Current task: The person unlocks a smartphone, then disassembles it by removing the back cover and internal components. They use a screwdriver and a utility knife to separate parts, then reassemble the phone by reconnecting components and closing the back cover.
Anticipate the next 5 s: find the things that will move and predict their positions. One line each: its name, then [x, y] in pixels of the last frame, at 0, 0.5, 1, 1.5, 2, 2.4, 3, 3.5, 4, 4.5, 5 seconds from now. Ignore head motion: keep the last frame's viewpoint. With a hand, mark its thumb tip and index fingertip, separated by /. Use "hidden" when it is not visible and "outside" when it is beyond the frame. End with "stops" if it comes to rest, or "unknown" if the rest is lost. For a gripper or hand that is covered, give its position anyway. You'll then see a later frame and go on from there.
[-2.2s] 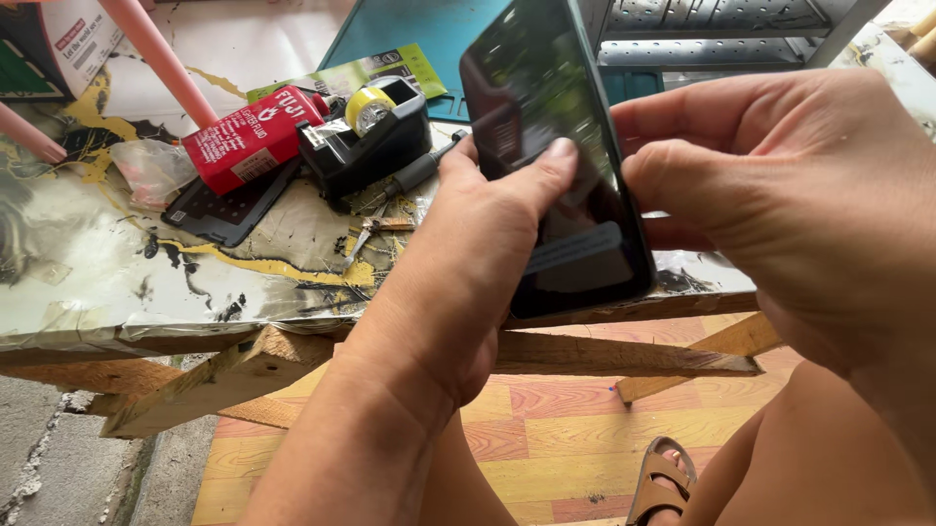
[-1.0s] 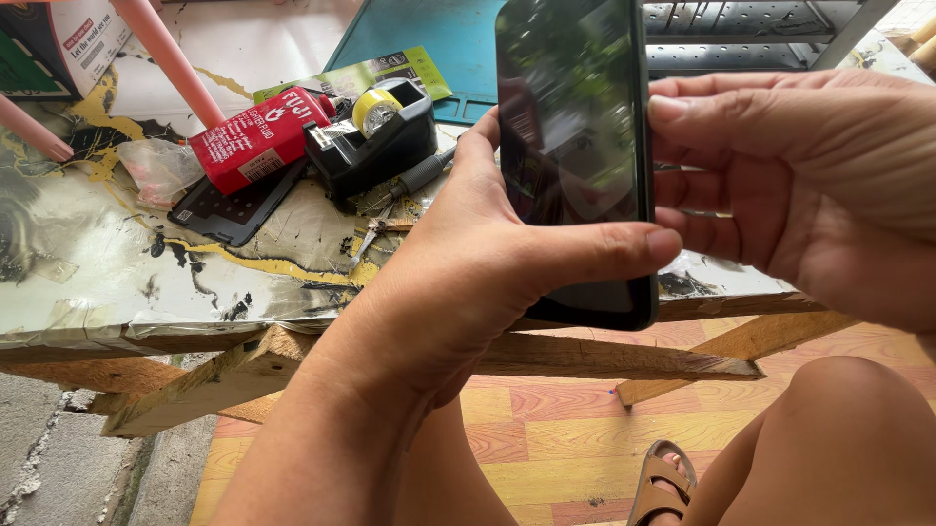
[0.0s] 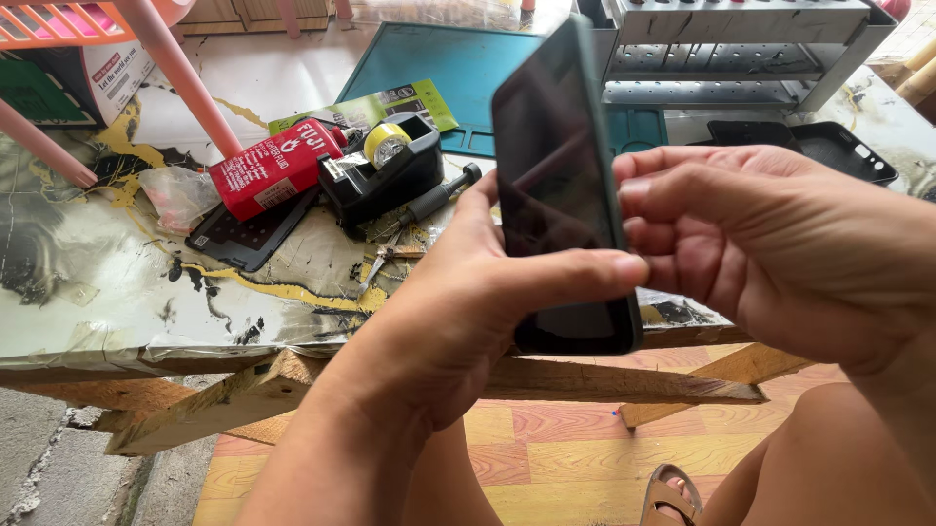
black smartphone: [565, 197] [555, 187] [560, 195] [562, 209] [656, 243] [789, 360] [776, 359] [625, 216] [587, 221] stops
black and orange utility knife: hidden hidden hidden hidden hidden [672, 184] [683, 114] [466, 67] [463, 226] [481, 223] [483, 198]
left hand: [632, 271]/[577, 172] [632, 274]/[539, 163] [640, 289]/[519, 161] [639, 290]/[520, 172] [622, 216]/[562, 125] [651, 158]/[616, 159] [711, 99]/[648, 89] [464, 16]/[485, 34] [513, 191]/[471, 186] [568, 194]/[489, 185] [569, 175]/[488, 171]
right hand: [643, 183]/[620, 181] [636, 177]/[618, 175] [620, 191]/[619, 192] [618, 198]/[615, 190] [722, 262]/[688, 254] [841, 343]/[792, 323] [830, 323]/[776, 321] [647, 217]/[647, 206] [587, 233]/[617, 186] [577, 237]/[626, 181] [574, 236]/[616, 189]

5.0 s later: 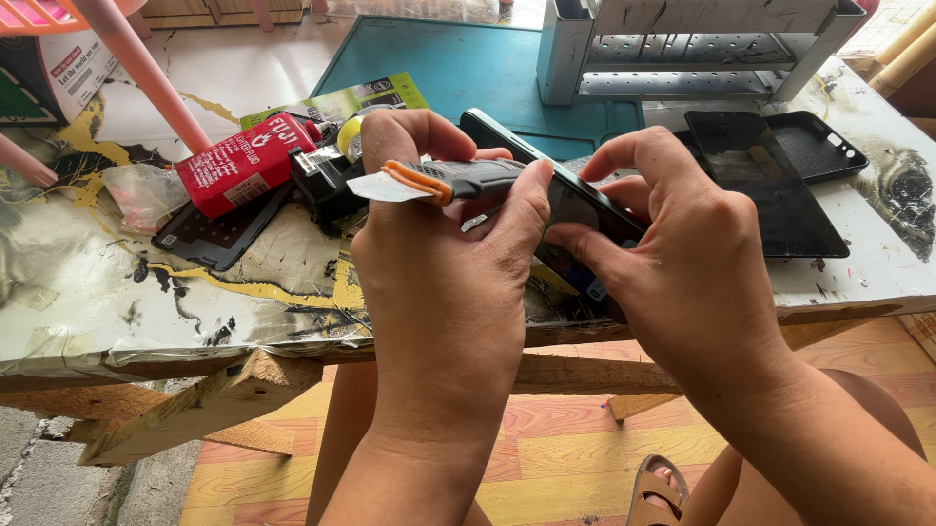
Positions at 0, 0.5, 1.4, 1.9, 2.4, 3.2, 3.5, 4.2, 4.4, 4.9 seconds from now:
black smartphone: [567, 212] [575, 220] [547, 205] [560, 177] [568, 184] [566, 179] [587, 180] [615, 171] stops
black and orange utility knife: [453, 181] [466, 154] [324, 170] [374, 200] [422, 228] stops
left hand: [544, 157]/[460, 154] [549, 156]/[473, 146] [363, 141]/[383, 176] [416, 221]/[387, 196] [554, 161]/[543, 159] [558, 152]/[550, 148] [585, 154]/[580, 144] [615, 149]/[605, 127] [605, 141]/[607, 140] [604, 135]/[601, 117]
right hand: [554, 222]/[595, 174] [548, 223]/[586, 174] [567, 194]/[576, 167] [592, 169]/[586, 143] [582, 173]/[578, 148] [597, 162]/[593, 136] [616, 163]/[611, 142] [634, 152]/[629, 132] [635, 156]/[632, 143] [662, 147]/[652, 120]

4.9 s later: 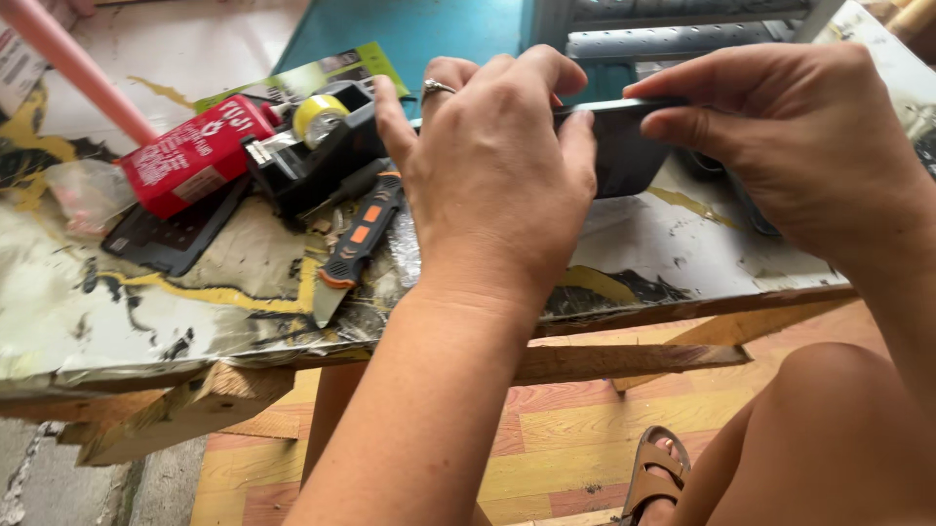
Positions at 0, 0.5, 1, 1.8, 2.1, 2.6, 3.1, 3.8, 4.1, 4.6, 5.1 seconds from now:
black smartphone: [600, 150] [542, 158] [557, 156] [615, 108] [662, 124] [549, 133] [518, 149] [542, 278] [533, 270] [527, 277] [526, 276]
gray precision screwdriver: [355, 181] [355, 181] [355, 181] [355, 181] [355, 181] [355, 181] [355, 181] [355, 181] [355, 181] [450, 146] [387, 62]
bubble wrap sheet: [409, 248] [409, 248] [409, 248] [409, 248] [409, 248] [499, 257] [570, 263] [480, 214] stops
left hand: [584, 113]/[580, 91] [602, 100]/[616, 116] [559, 121]/[551, 106] [584, 105]/[575, 91] [609, 118]/[591, 78] [537, 157]/[550, 149] [452, 151]/[493, 150] [471, 224]/[469, 212] [422, 170]/[416, 169] [444, 159]/[433, 140] [369, 18]/[356, 24]
right hand: [653, 123]/[642, 91] [657, 120]/[653, 99] [628, 134]/[615, 95] [778, 26]/[679, 70] [728, 94]/[645, 126] [649, 139]/[608, 118] [615, 294]/[589, 235] [579, 334]/[630, 138] [563, 332]/[627, 148] [560, 348]/[573, 161] [553, 344]/[561, 201]

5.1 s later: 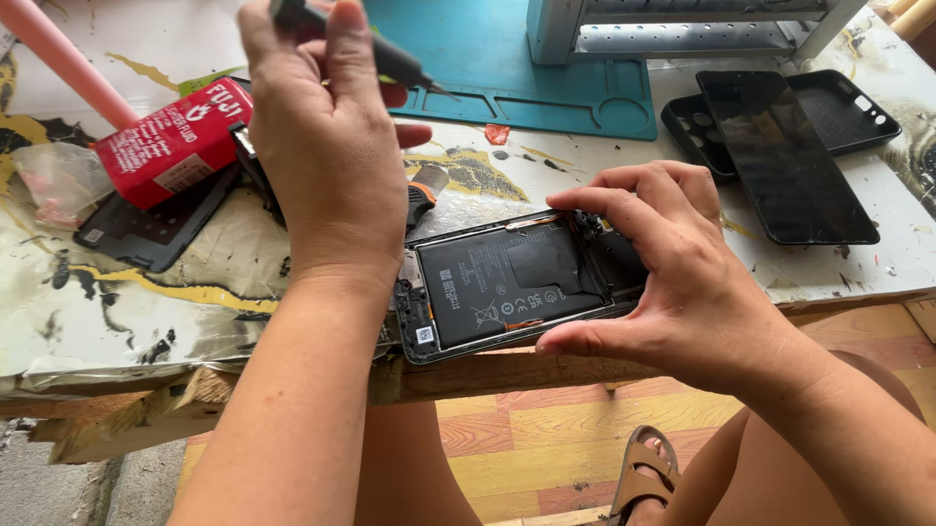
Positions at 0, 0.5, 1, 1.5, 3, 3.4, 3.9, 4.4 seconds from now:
gray precision screwdriver: [373, 51] [403, 73] [387, 64] [326, 239] [364, 243] [335, 269] [346, 253] [337, 268]
left hand: [355, 1]/[340, 7] [417, 47]/[383, 49] [399, 23]/[362, 36] [441, 186]/[302, 109] [463, 181]/[357, 125] [449, 194]/[341, 143] [452, 198]/[349, 142] [452, 198]/[357, 145]
right hand: [546, 353]/[557, 204] [544, 360]/[554, 207] [544, 358]/[553, 200] [541, 359]/[525, 240] stops

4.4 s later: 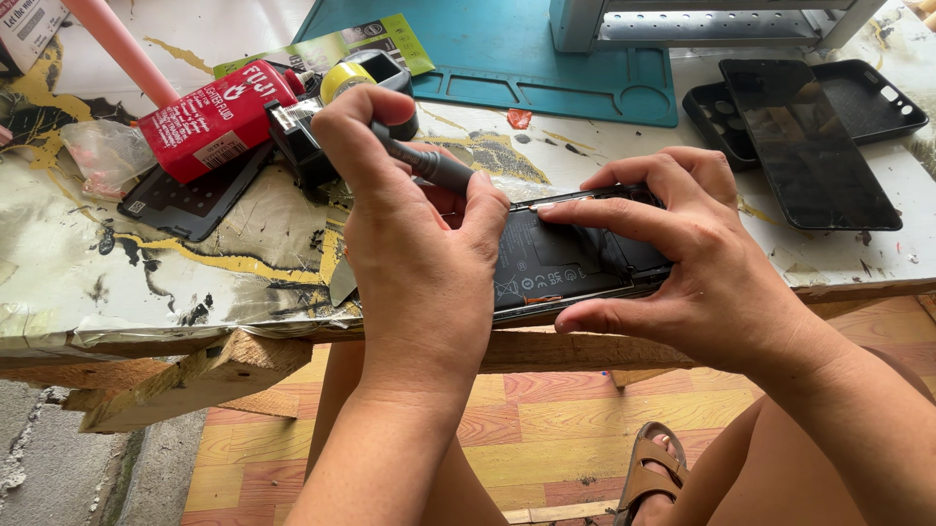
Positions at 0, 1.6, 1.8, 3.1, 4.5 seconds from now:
black smartphone: [544, 257] [546, 262] [546, 262] [585, 267] [542, 266]
gray precision screwdriver: [436, 168] [532, 121] [529, 122] hidden hidden
left hand: [488, 169]/[403, 112] [561, 126]/[544, 59] [569, 128]/[536, 62] [551, 159]/[536, 127] [540, 156]/[523, 105]

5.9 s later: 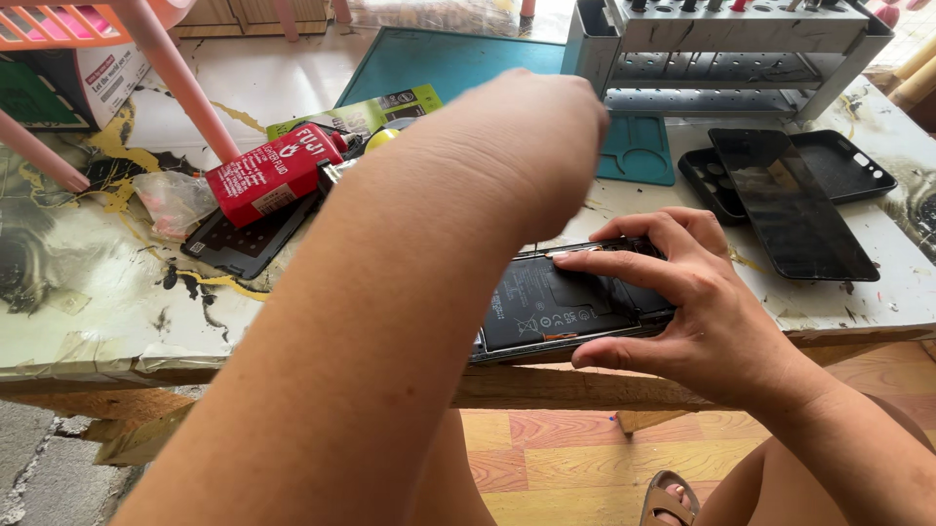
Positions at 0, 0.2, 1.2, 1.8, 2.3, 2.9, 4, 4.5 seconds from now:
black smartphone: [548, 298] [565, 303] [601, 309] [593, 307] [604, 311] [623, 310] [555, 303] [564, 299]
left hand: [522, 195]/[536, 180] [551, 197]/[548, 178] [587, 182]/[585, 153] [590, 193]/[577, 142] [565, 195]/[562, 148] [579, 197]/[577, 162] [497, 205]/[502, 186] [525, 266]/[539, 268]
right hand: [577, 368]/[566, 266] [578, 370]/[566, 266] [579, 369]/[577, 273] [581, 369]/[577, 272] [582, 371]/[578, 274] [580, 369]/[577, 273] [582, 368]/[588, 234] [581, 366]/[573, 257]

